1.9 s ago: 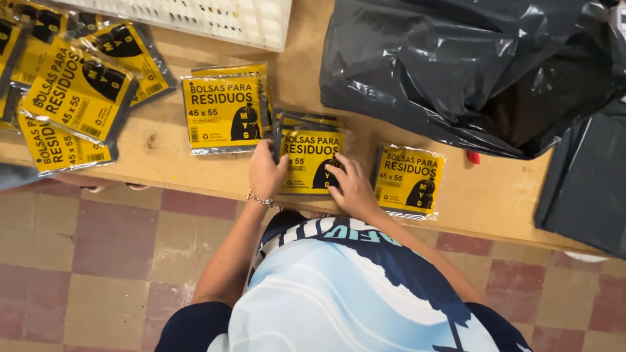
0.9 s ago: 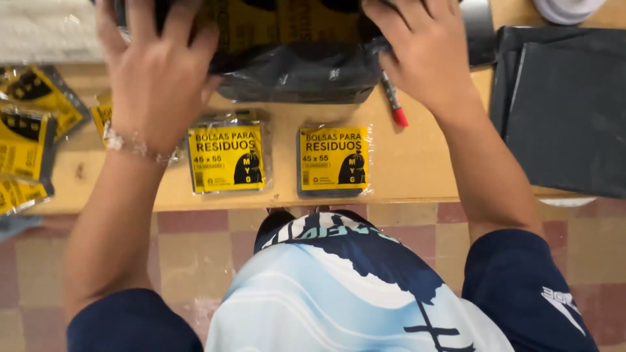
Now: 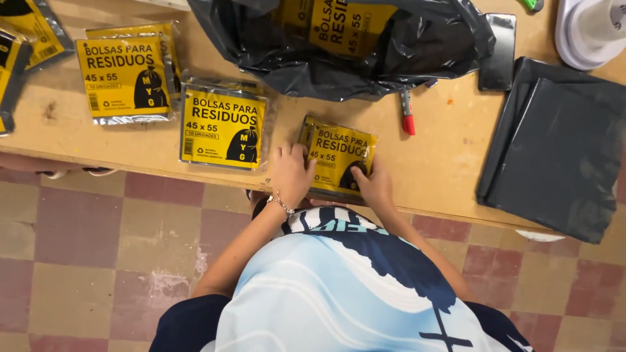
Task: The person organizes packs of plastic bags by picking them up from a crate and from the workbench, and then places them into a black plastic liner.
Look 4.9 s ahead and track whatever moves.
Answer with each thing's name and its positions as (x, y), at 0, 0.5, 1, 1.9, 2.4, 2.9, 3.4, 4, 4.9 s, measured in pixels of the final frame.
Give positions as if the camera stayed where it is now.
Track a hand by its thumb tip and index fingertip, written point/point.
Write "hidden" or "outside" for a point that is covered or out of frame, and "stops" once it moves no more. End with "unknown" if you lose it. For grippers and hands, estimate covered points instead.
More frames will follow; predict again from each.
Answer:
small stack of yellow bag packs: (338, 158) (332, 160) (327, 161) (321, 154) (314, 148) (300, 141) (300, 141) hidden hidden
thin bunch of yellow bag packs: (223, 127) (223, 127) (223, 127) (223, 127) (223, 127) (227, 129) (229, 143) (321, 150) (322, 151)
left hand: (315, 162)/(303, 155) (305, 154)/(293, 143) (301, 151)/(294, 144) (291, 149)/(288, 148) (241, 134)/(225, 118) (202, 131)/(190, 119) (203, 147)/(195, 135) (296, 137)/(283, 132) (289, 149)/(280, 145)
right hand: (353, 167)/(366, 156) (354, 170)/(355, 164) (343, 164)/(353, 162) (345, 157)/(346, 151) (349, 151)/(359, 140) (233, 165)/(239, 135) (256, 145)/(281, 115) (347, 150)/(350, 154) (344, 151)/(351, 148)

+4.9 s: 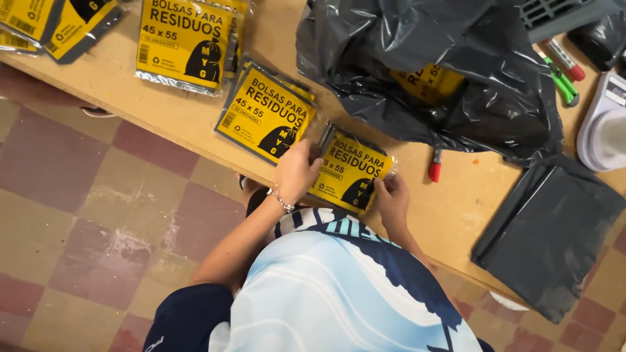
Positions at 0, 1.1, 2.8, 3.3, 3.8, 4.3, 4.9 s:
stack of yellow bag packs: (267, 112) (267, 112) (241, 80) (314, 142) (366, 182) (365, 176) (365, 175)
left hand: (322, 161)/(314, 155) (293, 135)/(286, 125) (210, 94)/(222, 91) (273, 142)/(278, 136) (332, 182)/(328, 170) (339, 169)/(325, 162) (337, 169)/(328, 165)
right hand: (373, 179)/(379, 178) (383, 178)/(399, 174) unknown

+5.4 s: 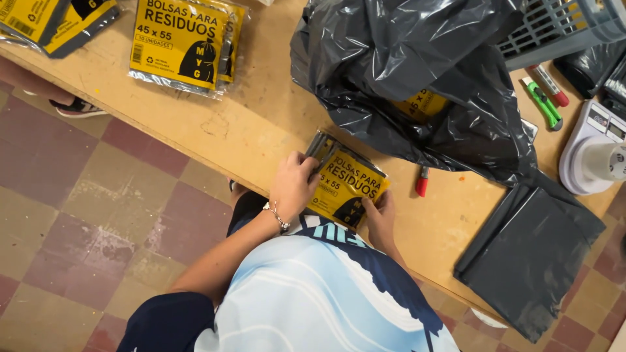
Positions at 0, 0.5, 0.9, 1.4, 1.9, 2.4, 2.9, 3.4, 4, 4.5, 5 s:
stack of yellow bag packs: (183, 44) (183, 44) (183, 44) (183, 44) (183, 44) (192, 51) (203, 47) (189, 49) (183, 61) (266, 153) (347, 190)
left hand: (319, 177)/(316, 167) (319, 176)/(314, 164) (320, 176)/(311, 160) (322, 175)/(312, 159) (282, 135)/(270, 122) (159, 53)/(153, 47) (178, 35)/(164, 26) (162, 43)/(147, 24) (173, 54)/(165, 40) (247, 145)/(255, 123) (319, 166)/(308, 143)
right hand: (361, 198)/(369, 189) (359, 198)/(371, 183) (360, 198)/(371, 184) (360, 198)/(370, 185) (364, 195)/(392, 186) (234, 96)/(253, 77) (239, 67)/(249, 64) (227, 77)/(236, 71) (206, 64)/(222, 67) (283, 155)/(295, 153) (366, 205)/(378, 199)

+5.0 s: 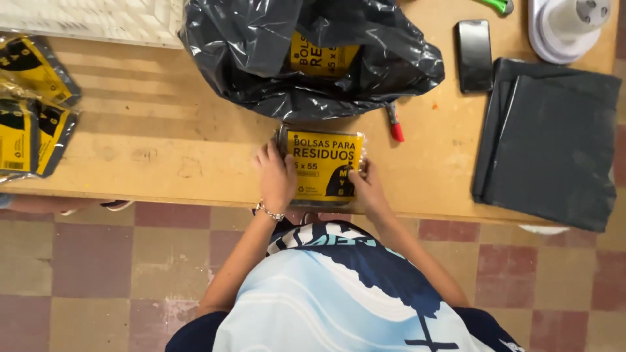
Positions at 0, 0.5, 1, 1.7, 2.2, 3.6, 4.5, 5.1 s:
black plastic liner bag: (313, 57) (313, 57) (313, 57) (313, 57) outside (287, 13) (278, 7) (287, 18)
stack of yellow bag packs: (323, 166) (317, 164) (306, 182) (351, 119) (342, 74) (282, 31) outside (246, 20)
left hand: (291, 157)/(274, 142) (277, 156)/(259, 149) (285, 208)/(276, 204) (322, 97)/(309, 99) outside outside/(198, 24) (191, 8)/(216, 62) (122, 135)/(133, 139)
right hand: (343, 171)/(356, 161) (341, 162)/(363, 138) (302, 180)/(309, 161) (350, 124)/(352, 105) (356, 71)/(354, 73) outside/(271, 4) (236, 21)/(263, 21) (183, 193)/(181, 189)

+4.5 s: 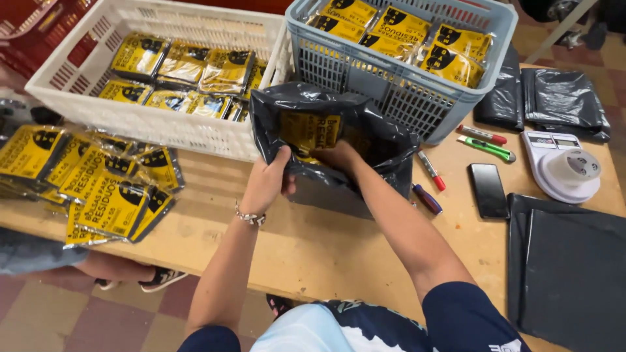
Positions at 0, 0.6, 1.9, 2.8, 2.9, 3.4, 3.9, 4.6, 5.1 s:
stack of yellow bag packs: (311, 134) (314, 148) stops
bunch of yellow bag packs: hidden hidden (271, 77) (271, 71) (270, 63) (177, 105) (238, 210) (244, 215) (253, 218)
left hand: (287, 147)/(294, 176) (219, 216)/(224, 220) (269, 97)/(280, 89) (266, 85)/(268, 77) (259, 76)/(262, 66) (157, 118)/(158, 100) (213, 217)/(216, 218) (223, 199)/(213, 197) (230, 220)/(222, 219)
right hand: (305, 153)/(321, 153) (248, 265)/(245, 263) (254, 237)/(260, 215) (251, 235)/(258, 214) (252, 236)/(258, 215) (257, 210)/(252, 213) (263, 216)/(279, 199) (284, 251)/(284, 252) (274, 227)/(281, 221)

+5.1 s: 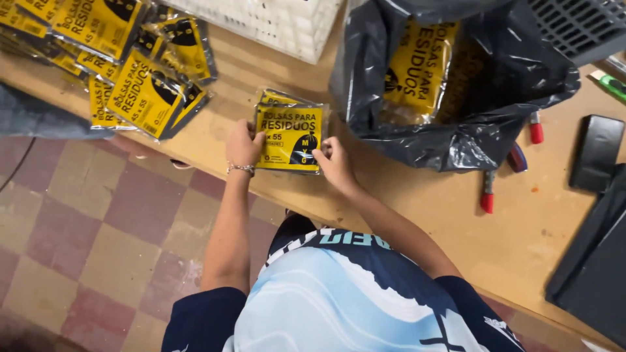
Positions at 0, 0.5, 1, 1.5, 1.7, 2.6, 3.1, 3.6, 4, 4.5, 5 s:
bunch of yellow bag packs: (290, 135) (288, 134) (312, 162) (367, 192) (374, 194) (372, 192) (372, 192) (372, 192) hidden hidden hidden
thin bunch of yellow bag packs: hidden hidden (288, 128) (288, 128) (288, 128) (289, 133) (285, 133) (290, 178) (374, 197) stops
left hand: (263, 132)/(255, 129) (272, 134)/(262, 122) (285, 161)/(282, 139) (347, 171)/(341, 164) (355, 176)/(347, 170) (279, 135)/(254, 126) (274, 132)/(266, 123) (277, 170)/(282, 157) (356, 182)/(348, 172) (243, 118)/(234, 111) outside
right hand: (312, 151)/(321, 145) (306, 162)/(316, 152) (334, 169)/(348, 162) (405, 202)/(403, 205) (407, 206)/(407, 207) (313, 169)/(321, 145) (302, 157)/(310, 137) (317, 189)/(319, 191) (401, 214)/(406, 211) (323, 188)/(329, 171) (301, 150)/(329, 139)

